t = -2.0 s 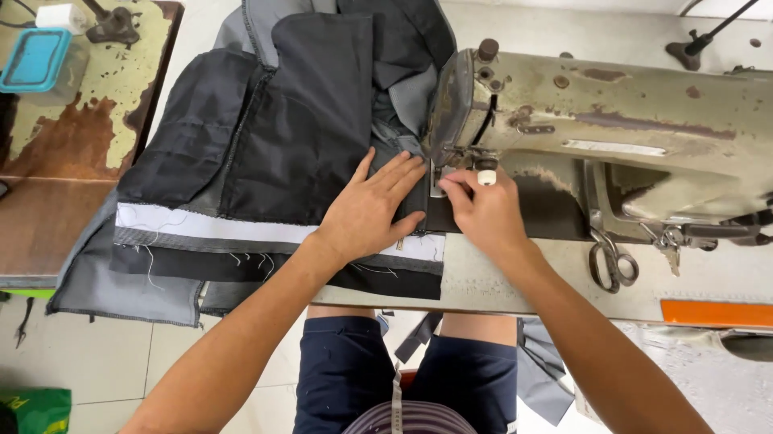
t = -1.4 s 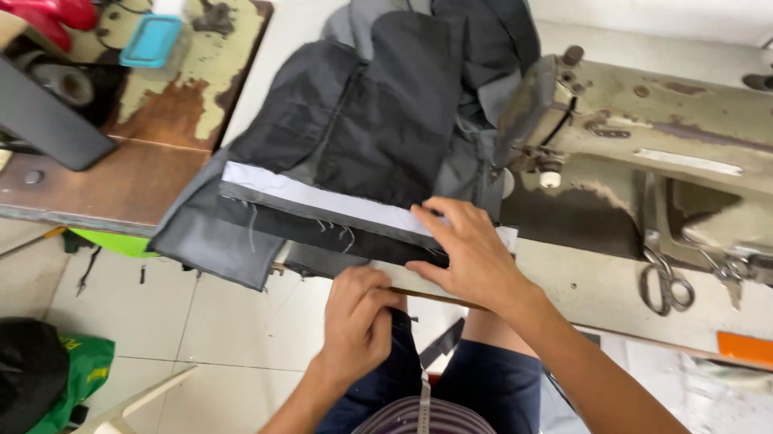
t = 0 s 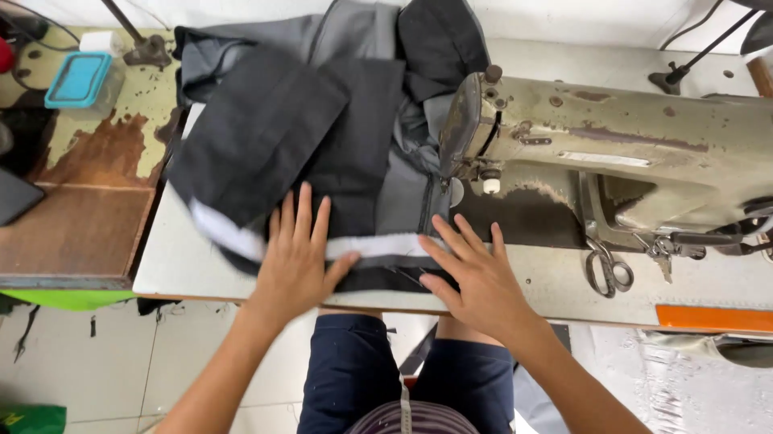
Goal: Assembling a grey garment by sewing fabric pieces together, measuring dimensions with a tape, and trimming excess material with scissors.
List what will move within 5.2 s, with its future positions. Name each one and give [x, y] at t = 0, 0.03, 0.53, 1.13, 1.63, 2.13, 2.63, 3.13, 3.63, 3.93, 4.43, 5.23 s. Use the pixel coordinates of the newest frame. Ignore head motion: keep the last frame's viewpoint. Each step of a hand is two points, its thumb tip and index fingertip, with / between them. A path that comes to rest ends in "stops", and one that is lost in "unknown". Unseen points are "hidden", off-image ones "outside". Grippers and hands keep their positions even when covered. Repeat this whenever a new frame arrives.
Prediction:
left hand: [356, 256]/[327, 200] [358, 255]/[326, 199] [451, 232]/[443, 196] [457, 247]/[455, 197] [442, 249]/[444, 218] [445, 246]/[444, 208] [407, 240]/[409, 196] [400, 243]/[414, 204] [419, 231]/[433, 213] [420, 230]/[433, 215] [386, 230]/[401, 217] [391, 220]/[399, 212]
right hand: [424, 280]/[418, 240] [428, 274]/[419, 236] [415, 131]/[413, 116] [481, 211]/[491, 201] [464, 233]/[471, 214] [472, 217]/[470, 196] [452, 229]/[444, 219] [444, 231]/[436, 222] [451, 226]/[445, 215] [455, 229]/[455, 224] [455, 229]/[459, 234] [454, 224]/[462, 226]

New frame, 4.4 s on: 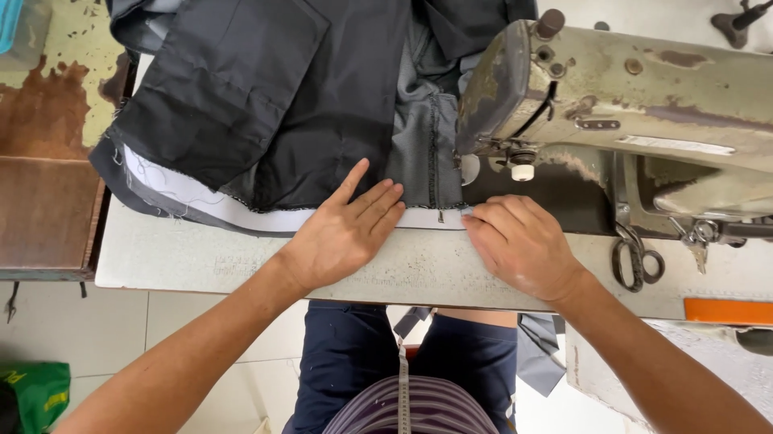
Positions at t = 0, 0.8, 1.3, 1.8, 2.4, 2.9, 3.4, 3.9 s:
left hand: [385, 220]/[403, 206] [391, 212]/[402, 203] [377, 230]/[389, 222] [407, 239]/[411, 222] [453, 218]/[452, 214] [451, 195]/[450, 189] [450, 195]/[449, 188] [447, 193]/[450, 182]
right hand: [467, 223]/[471, 228] [468, 219]/[476, 219] [479, 236]/[467, 226] [484, 249]/[462, 226] [487, 230]/[459, 208] [480, 198]/[457, 181] [506, 170]/[529, 178] [693, 228]/[694, 218]

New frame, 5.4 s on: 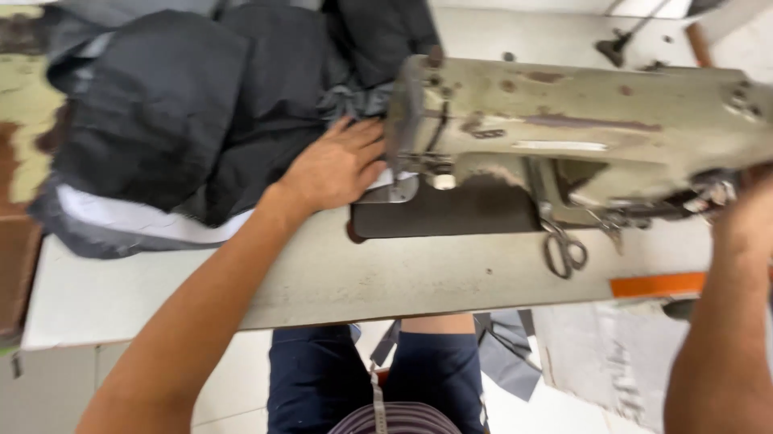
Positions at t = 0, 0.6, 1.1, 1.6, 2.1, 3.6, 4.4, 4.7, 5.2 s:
grey trousers with black pocket lining: [236, 121] [174, 165] [164, 173] [190, 203] [192, 211] outside [379, 425] [382, 418] [384, 407]
large metal tailor's scissors: [552, 227] [517, 249] [356, 294] [389, 330] [385, 316] [555, 262] stops
left hand: [381, 166]/[388, 148] [290, 192]/[285, 188] [278, 197]/[277, 198] [322, 259]/[317, 220] [325, 267]/[322, 228] outside [379, 284]/[389, 290] [383, 286]/[394, 286] [388, 254]/[386, 271]
right hand: outside [551, 265]/[544, 259] [428, 296]/[383, 298] [430, 370]/[418, 329] [420, 365]/[412, 318] outside [397, 293]/[401, 256] [398, 293]/[392, 270] [391, 314]/[378, 288]

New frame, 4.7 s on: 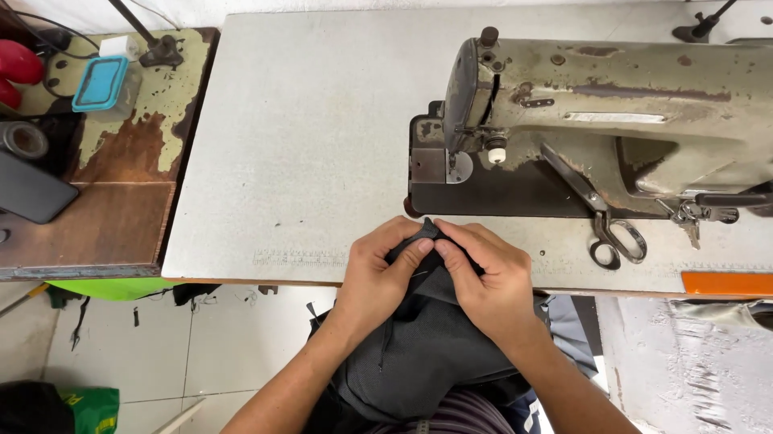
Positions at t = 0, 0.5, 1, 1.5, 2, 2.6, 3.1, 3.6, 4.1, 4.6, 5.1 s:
grey trousers with black pocket lining: [423, 344] [426, 339] [434, 330] [429, 324] [420, 342] [418, 348] [409, 351] [487, 342] [449, 388] [432, 367] [443, 358]
left hand: [431, 234]/[441, 235] [437, 210]/[434, 226] [454, 208]/[454, 211] [426, 206]/[434, 213] [456, 242]/[455, 243] [451, 242]/[439, 250] [448, 249]/[444, 258] [403, 296]/[407, 284] [289, 380]/[303, 366] [487, 279]/[483, 261] [361, 359]/[364, 364]
right hand: [443, 241]/[439, 220] [437, 260]/[426, 235] [464, 219]/[458, 210] [463, 251]/[469, 229] [485, 234]/[469, 238] [455, 262]/[448, 271] [461, 266]/[460, 286] [662, 266]/[669, 256] [653, 257]/[632, 273] [499, 267]/[488, 289] [636, 257]/[624, 262]

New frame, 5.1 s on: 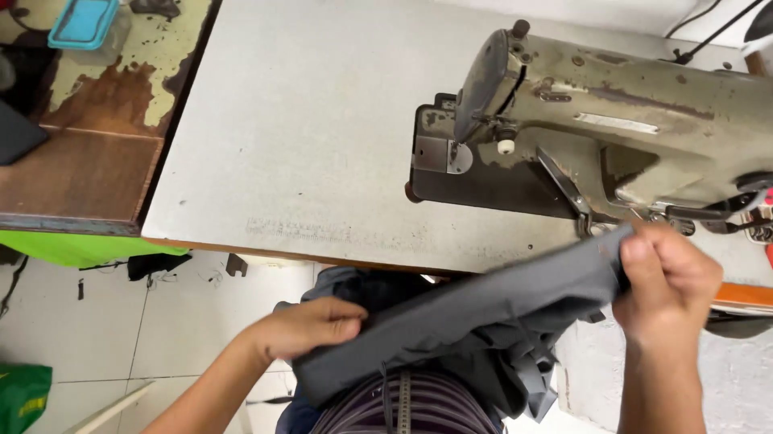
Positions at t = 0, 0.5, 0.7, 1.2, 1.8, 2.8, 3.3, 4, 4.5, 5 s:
grey trousers with black pocket lining: [447, 332] [453, 349] [462, 352] [466, 351] [432, 291] [416, 275] [422, 285] [423, 291] [418, 293] [418, 304]
left hand: [363, 331]/[361, 339] [402, 418]/[402, 419] [403, 428]/[404, 433] [399, 420]/[383, 402] [416, 219]/[405, 216] [431, 212]/[432, 200] [433, 211]/[426, 207] [436, 207]/[426, 209] [435, 215]/[423, 215] [442, 256]/[411, 250]
right hand: [636, 243]/[621, 250] outside [684, 361]/[652, 343] [642, 261]/[627, 266] [574, 208]/[591, 192] [457, 216]/[471, 222] [462, 214]/[466, 221] [472, 213]/[479, 220] [475, 224]/[486, 232] [453, 258]/[483, 267]

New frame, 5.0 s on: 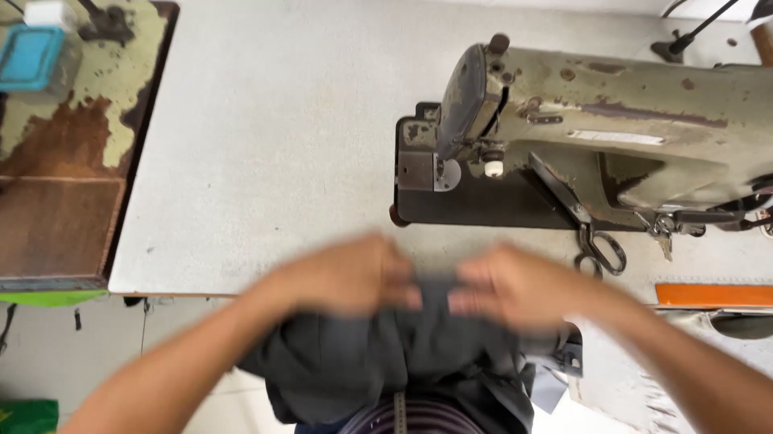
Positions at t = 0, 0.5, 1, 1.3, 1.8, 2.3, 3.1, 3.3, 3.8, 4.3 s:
grey trousers with black pocket lining: [405, 350] [411, 292] [413, 278] [386, 218] [383, 245] [378, 244] [373, 242] [376, 237] [376, 239] [376, 230]
left hand: [428, 293]/[394, 289] [422, 216]/[407, 203] [413, 201]/[421, 162] [438, 141]/[461, 133] [447, 190]/[437, 146] [446, 194]/[439, 148] [444, 192]/[443, 146] [445, 191]/[442, 147] [444, 191]/[436, 147] [438, 191]/[436, 143]
right hand: [440, 295]/[473, 302] [443, 221]/[431, 213] [456, 233]/[436, 204] [418, 225]/[443, 181] [444, 208]/[451, 182] [450, 173]/[451, 166] [466, 163]/[475, 170] [517, 169]/[518, 165] unknown

